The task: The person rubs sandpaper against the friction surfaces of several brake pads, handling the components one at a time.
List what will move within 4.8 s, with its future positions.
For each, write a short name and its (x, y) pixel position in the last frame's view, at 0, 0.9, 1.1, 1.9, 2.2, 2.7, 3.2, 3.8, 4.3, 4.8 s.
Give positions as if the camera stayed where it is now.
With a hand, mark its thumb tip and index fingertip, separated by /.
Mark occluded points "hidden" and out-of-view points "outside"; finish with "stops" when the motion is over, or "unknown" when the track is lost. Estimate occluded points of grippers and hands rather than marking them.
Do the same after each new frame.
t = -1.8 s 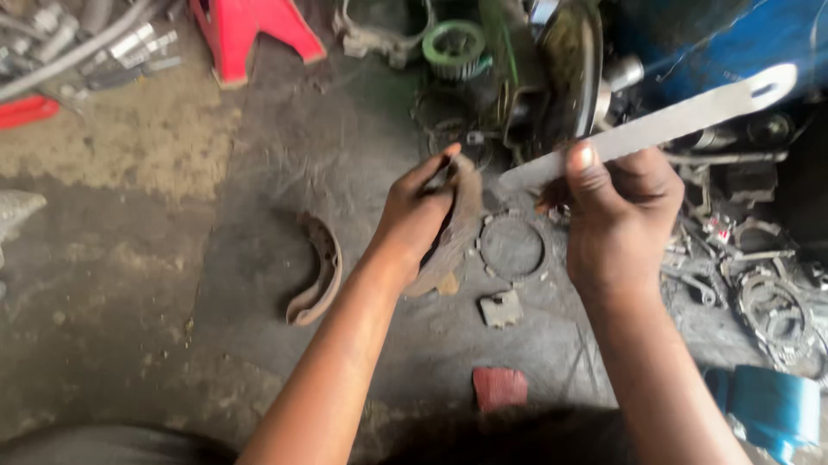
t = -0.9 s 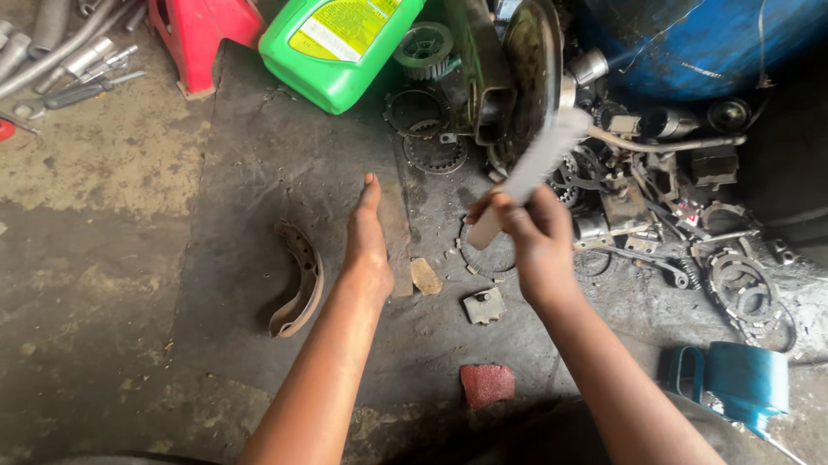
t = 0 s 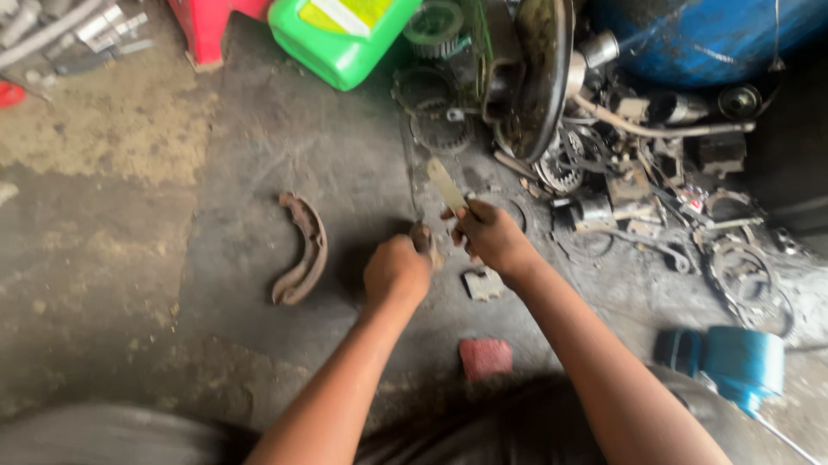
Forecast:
curved brake shoe with worn lining: (420, 245) (435, 251) (432, 242) (429, 239) (429, 240) (424, 246) (434, 258) (436, 255) (433, 255) (435, 245)
flat metal saw blade: (453, 196) (451, 207) (444, 231) (492, 202) (482, 212) (501, 229) (462, 259) (471, 255) (467, 257) (459, 254)
left hand: (427, 226)/(416, 257) (422, 233)/(418, 257) (417, 218)/(411, 241) (419, 225)/(415, 251) (418, 226)/(413, 250) (414, 229)/(406, 252) (428, 243)/(418, 265) (428, 239)/(421, 264) (433, 243)/(420, 268) (424, 232)/(419, 256)
right hand: (459, 212)/(445, 225) (448, 207)/(444, 217) (455, 230)/(468, 251) (479, 200)/(463, 203) (468, 215)/(462, 191) (496, 228)/(490, 219) (463, 262)/(467, 257) (451, 250)/(475, 266) (450, 254)/(473, 262) (477, 269)/(461, 250)

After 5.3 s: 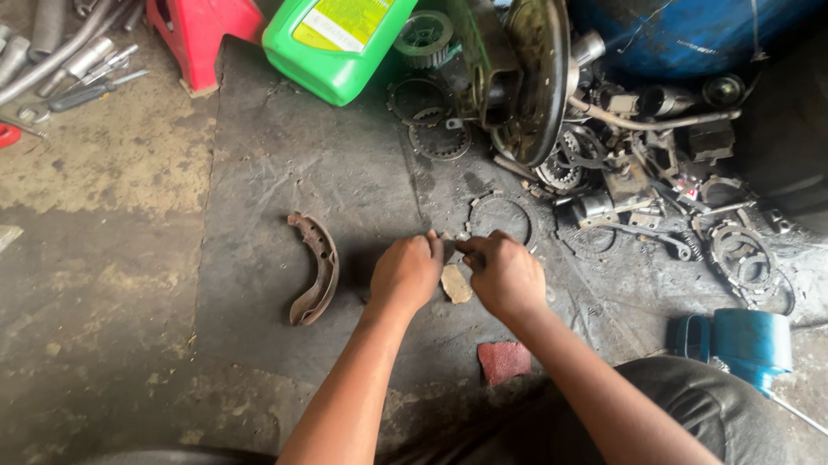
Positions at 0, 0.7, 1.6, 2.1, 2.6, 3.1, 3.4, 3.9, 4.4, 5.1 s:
flat metal saw blade: (461, 247) (468, 256) (470, 269) (467, 265) (467, 253) (470, 262) (469, 261) (481, 247) (476, 248) (477, 261)
left hand: (434, 233)/(430, 265) (435, 234)/(428, 261) (426, 221)/(422, 253) (424, 223)/(422, 257) (418, 224)/(422, 255) (421, 229)/(421, 260) stops

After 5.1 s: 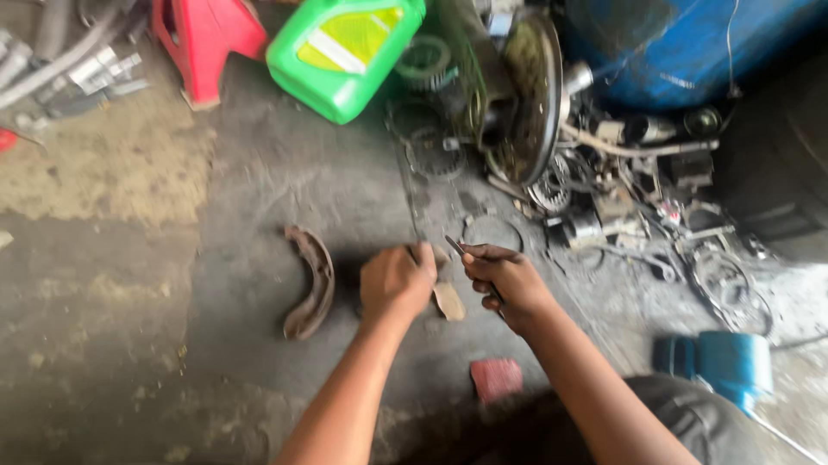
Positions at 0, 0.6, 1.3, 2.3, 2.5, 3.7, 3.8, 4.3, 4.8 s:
curved brake shoe with worn lining: (437, 260) (434, 249) (441, 247) (422, 247) (410, 211) (422, 254) (419, 259) (447, 258) (447, 249)
flat metal saw blade: (476, 270) (464, 267) (463, 272) (508, 226) (498, 219) (531, 295) stops
small tan-backed sandpaper piece: (449, 301) (449, 301) (449, 301) (449, 301) (449, 301) (456, 284) (466, 279) (487, 235) (485, 232)
left hand: (424, 240)/(417, 267) (430, 233)/(417, 261) (418, 233)/(410, 260) (395, 227)/(395, 252) (382, 200)/(409, 216) (427, 227)/(422, 264) (430, 237)/(421, 247) (446, 243)/(426, 258) (435, 235)/(426, 264)
right hand: (464, 258)/(457, 252) (464, 272)/(463, 272) (454, 260)/(456, 260) (492, 227)/(496, 231) (489, 223)/(493, 225) (447, 301)/(462, 275) (457, 292)/(473, 272) (489, 217)/(464, 238) (489, 213)/(473, 232)

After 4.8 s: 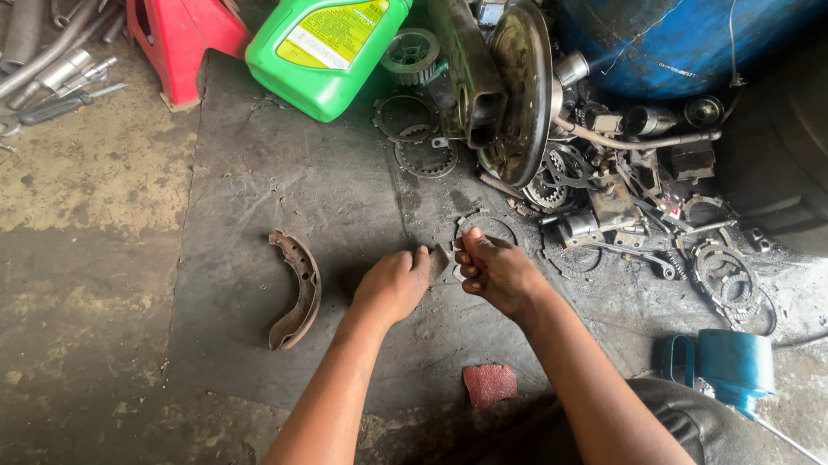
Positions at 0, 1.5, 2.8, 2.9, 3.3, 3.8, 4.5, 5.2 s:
small tan-backed sandpaper piece: (470, 249) (442, 258) (456, 261) (450, 268) (457, 261) (485, 251) (453, 268) (449, 259)
left hand: (420, 250)/(412, 279) (410, 265)/(411, 244) (417, 246)/(410, 274) (419, 245)/(409, 271) (415, 246)/(410, 275) (414, 240)/(407, 271) (413, 254)/(409, 273) (418, 258)/(409, 279)
right hand: (476, 226)/(459, 246) (441, 261)/(448, 266) (449, 264)/(455, 269) (445, 264)/(452, 270) (450, 263)/(458, 271) (467, 249)/(472, 246) (442, 271)/(452, 271) (440, 259)/(448, 258)

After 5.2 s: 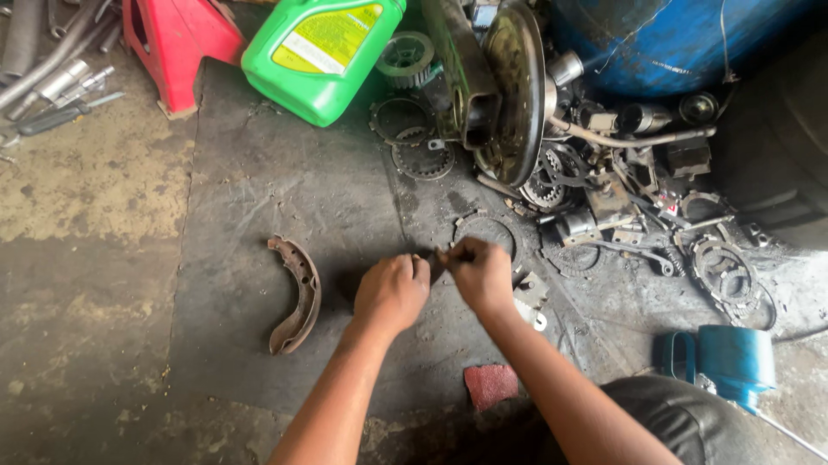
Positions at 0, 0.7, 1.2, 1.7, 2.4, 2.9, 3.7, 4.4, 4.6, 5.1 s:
curved brake shoe with worn lining: (432, 267) (434, 260) (433, 256) (438, 264) (441, 245) (449, 217) (443, 216) (476, 230) (472, 222) (490, 224)
small tan-backed sandpaper piece: (453, 257) (454, 256) (450, 260) (458, 257) (505, 215) (479, 214) (479, 227) (484, 216) (478, 228) (491, 230)
left hand: (422, 257)/(414, 278) (425, 258)/(416, 275) (426, 253)/(418, 273) (428, 258)/(419, 274) (415, 235)/(416, 252) (424, 205)/(424, 235) (416, 209)/(421, 241) (462, 224)/(476, 252) (452, 224)/(474, 251) (473, 230)/(482, 256)
right hand: (444, 257)/(452, 256) (443, 259)/(449, 258) (442, 263)/(448, 261) (451, 257)/(457, 254) (495, 208)/(495, 213) (474, 218)/(475, 216) (481, 207)/(476, 216) (493, 193)/(478, 219) (480, 201)/(475, 228) (501, 197)/(489, 231)

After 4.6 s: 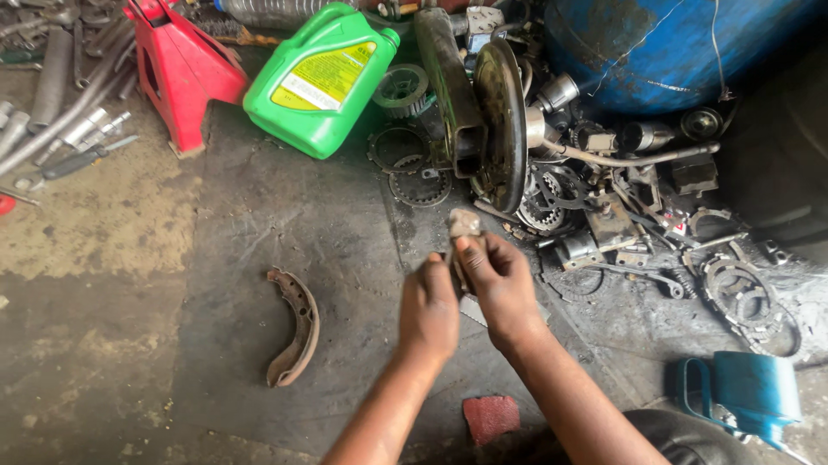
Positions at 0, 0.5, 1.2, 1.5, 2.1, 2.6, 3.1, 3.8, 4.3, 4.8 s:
curved brake shoe with worn lining: (459, 256) (471, 261) (470, 256) (469, 267) (472, 255) (474, 259) (435, 242) stops
small tan-backed sandpaper piece: (463, 262) (472, 266) (482, 276) (480, 248) (484, 254) (479, 239) (523, 220) (503, 227) (496, 233) (470, 240)
left hand: (438, 259)/(463, 285) (453, 267)/(466, 291) (449, 260)/(467, 288) (454, 264)/(463, 292) (458, 258)/(471, 283) (461, 274)/(472, 295) (411, 247)/(427, 275) (401, 248)/(426, 271) (399, 250)/(422, 281) (399, 245)/(415, 281)
right hand: (464, 236)/(460, 262) (481, 234)/(471, 267) (481, 246)/(473, 264) (490, 221)/(470, 250) (489, 243)/(472, 250) (480, 225)/(469, 254) (521, 220)/(509, 236) (509, 222)/(492, 243) (497, 227)/(486, 251) (470, 242)/(466, 261)

